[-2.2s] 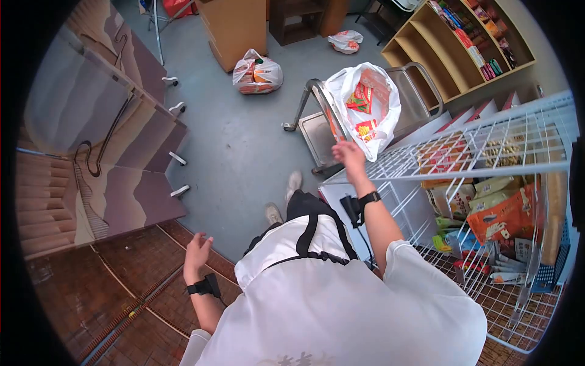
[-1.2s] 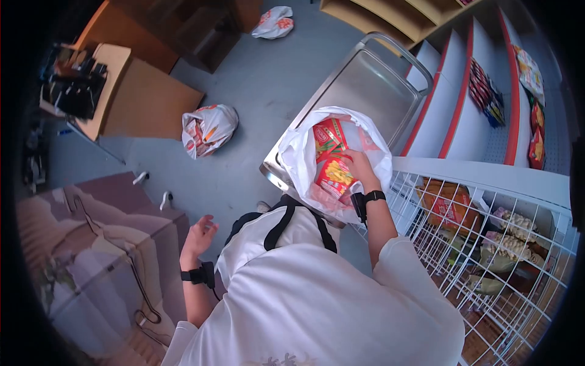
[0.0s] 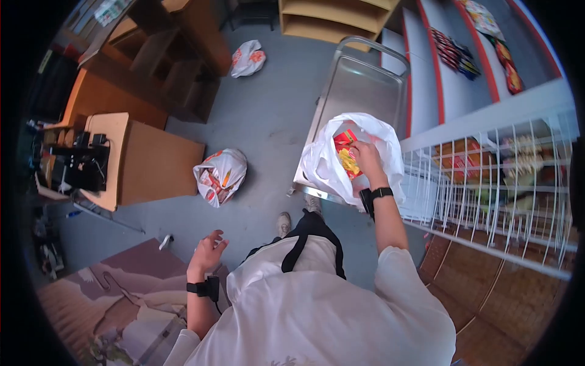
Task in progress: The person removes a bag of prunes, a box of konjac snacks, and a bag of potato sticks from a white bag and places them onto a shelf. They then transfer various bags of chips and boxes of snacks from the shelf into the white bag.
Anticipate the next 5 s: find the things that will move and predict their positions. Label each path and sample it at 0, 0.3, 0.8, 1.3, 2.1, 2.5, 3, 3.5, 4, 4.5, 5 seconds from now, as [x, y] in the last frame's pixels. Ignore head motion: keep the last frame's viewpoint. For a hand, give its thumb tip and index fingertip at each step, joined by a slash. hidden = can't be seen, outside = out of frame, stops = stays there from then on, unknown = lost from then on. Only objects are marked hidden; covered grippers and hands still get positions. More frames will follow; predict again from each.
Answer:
red potato stick snack packets: [348, 157] [395, 214] [384, 337] [425, 361] [477, 310] [490, 298] [504, 300] [511, 299] [516, 294] [519, 296] [523, 299]
left hand: [225, 242]/[220, 234] [273, 239]/[275, 220] [392, 313]/[400, 302] [432, 343]/[433, 336] [479, 295]/[473, 294] [492, 281]/[487, 281] [506, 285]/[503, 282] [510, 285]/[509, 279] [517, 281]/[516, 278] [517, 283]/[514, 282] [514, 294]/[517, 292]
right hand: [353, 149]/[353, 144] [411, 213]/[410, 206] [406, 320]/[420, 309] [432, 353]/[431, 347] [476, 306]/[473, 302] [488, 295]/[486, 291] [502, 294]/[501, 291] [510, 291]/[508, 289] [513, 286]/[512, 284] [517, 289]/[518, 283] [515, 296]/[519, 293]

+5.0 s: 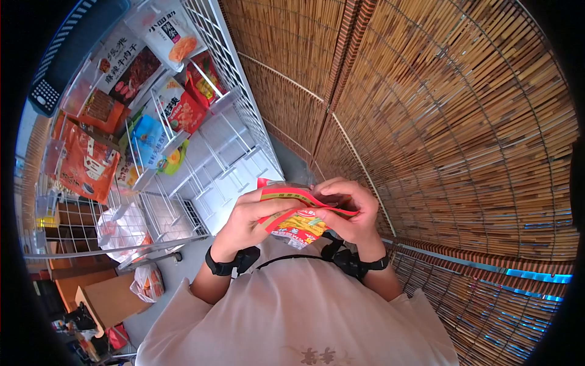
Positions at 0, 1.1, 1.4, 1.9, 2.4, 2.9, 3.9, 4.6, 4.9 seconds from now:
red potato stick snack packets: [302, 217] [287, 210] [260, 200] [222, 143] [221, 126] [221, 123] [229, 124] [212, 86] [208, 84]
left hand: [290, 215]/[297, 201] [276, 181]/[243, 140] [247, 175]/[251, 171] [214, 120]/[219, 122] [213, 105]/[217, 103] [212, 104]/[216, 101] [215, 103]/[218, 100] [196, 88]/[195, 85] [193, 83]/[189, 81]
right hand: [319, 209]/[326, 190] [298, 183]/[306, 159] [263, 166]/[270, 152] [229, 119]/[235, 113] [230, 109]/[233, 104] [232, 103]/[234, 101] [237, 101]/[241, 105] [245, 157]/[253, 153] [299, 221]/[300, 220]

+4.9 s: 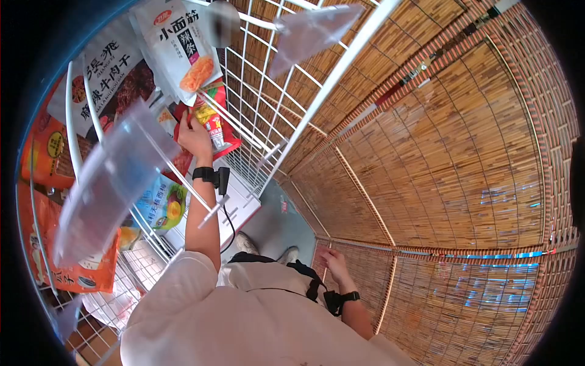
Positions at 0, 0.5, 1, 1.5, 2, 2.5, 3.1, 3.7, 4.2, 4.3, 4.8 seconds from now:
red potato stick snack packets: [211, 117] [212, 132] [212, 132] [212, 132] [212, 132] hidden hidden hidden hidden hidden hidden
white plastic bag with orange print: [112, 302] [112, 302] [112, 302] [112, 302] [112, 291] [101, 288] [116, 314] [108, 303] [112, 298] stops
steel trolley cart: hidden hidden [110, 236] [110, 236] [110, 236] [110, 236] [110, 236] [110, 236] [110, 236] [110, 236] [104, 219]
left hand: [194, 116]/[185, 112] [256, 204]/[243, 192] [243, 360]/[231, 356] outside outside outside [99, 351]/[95, 345] [84, 329]/[85, 328] [74, 307]/[76, 307] [72, 302]/[74, 302] [61, 290]/[64, 291]
right hand: [321, 251]/[318, 250] [333, 278]/[330, 275] [300, 302]/[296, 300] [187, 350]/[187, 348] [126, 332]/[124, 327] [93, 339]/[89, 334] [89, 347]/[88, 343] [107, 328]/[109, 322] [71, 233]/[72, 226] [61, 219]/[65, 213] [64, 217]/[68, 213]

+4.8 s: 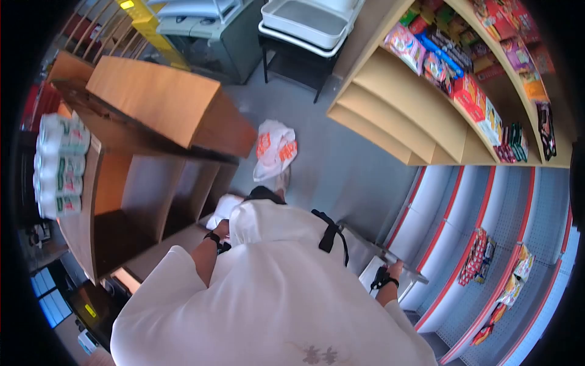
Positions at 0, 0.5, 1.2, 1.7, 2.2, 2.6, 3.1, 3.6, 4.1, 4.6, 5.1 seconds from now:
steel trolley cart: [384, 282] [357, 293] [352, 308] [365, 294] [398, 256] [392, 256] [390, 252] [384, 246] [383, 236] [395, 253] [404, 251]
left hand: [235, 221]/[237, 226] [251, 137]/[254, 143] [333, 142]/[328, 144] [405, 127]/[400, 128] [444, 191]/[440, 188] [436, 207]/[438, 205] [440, 205]/[438, 199] [433, 193]/[427, 184] [442, 183]/[439, 169] [447, 197]/[445, 183] [403, 313]/[405, 305]
right hand: [388, 256]/[393, 258] [374, 251]/[373, 255] [395, 257]/[392, 264] [417, 244]/[416, 247] [454, 200]/[445, 213] [402, 235]/[396, 239] [320, 224]/[315, 223] [258, 220]/[258, 216] [330, 300]/[327, 298] [360, 311]/[355, 321] [293, 287]/[292, 283]

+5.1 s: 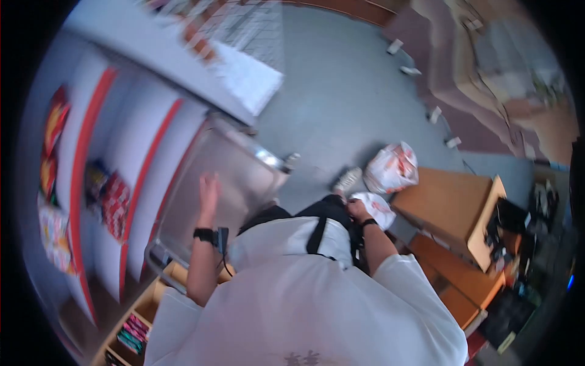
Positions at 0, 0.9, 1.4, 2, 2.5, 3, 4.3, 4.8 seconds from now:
white plastic bag full of snacks: [392, 167] [394, 163] [389, 166] [389, 196] [255, 316] [189, 289] [175, 204] [186, 200]
red and white snack box: hidden hidden hidden hidden [243, 316] [179, 294] [143, 215] [163, 202]
left hand: [212, 175]/[206, 172] [250, 136]/[224, 142] [246, 137]/[219, 138] [341, 259]/[332, 246] [251, 337]/[246, 334] [229, 289]/[219, 274] [179, 253]/[164, 242] [184, 226]/[149, 206]
right hand: [347, 204]/[346, 205] [397, 159]/[401, 150] [393, 169]/[394, 171] [397, 240]/[401, 235] [289, 327]/[289, 329] [172, 305]/[178, 306] [196, 249]/[203, 246] [226, 238]/[211, 226]

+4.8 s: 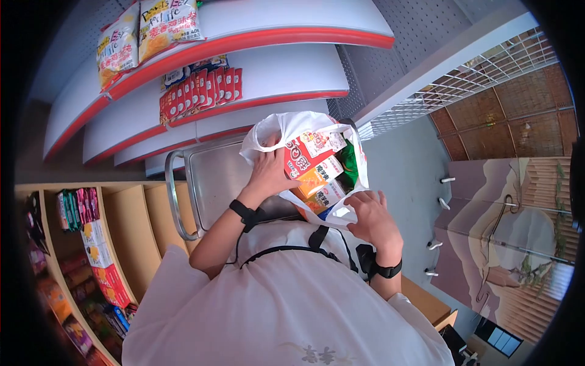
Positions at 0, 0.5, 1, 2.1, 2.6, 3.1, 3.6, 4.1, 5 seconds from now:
red and white snack box: [309, 151] [257, 183] [177, 277] [130, 254] [148, 248] [124, 224] [127, 202] [125, 197] [126, 197]
left hand: [298, 182]/[285, 137] [261, 217]/[225, 175] [184, 297]/[158, 267] [149, 256]/[148, 252] [163, 253]/[169, 243] [128, 227]/[135, 220] [127, 203]/[131, 200] [138, 205]/[130, 199] [278, 176]/[280, 174]
right hand: [356, 223]/[349, 207] [355, 211]/[343, 193] [244, 254]/[222, 222] [160, 269]/[144, 236] [180, 258]/[164, 231] [235, 236]/[236, 227] [250, 258]/[252, 252] [253, 250]/[257, 242] [318, 201]/[337, 171]

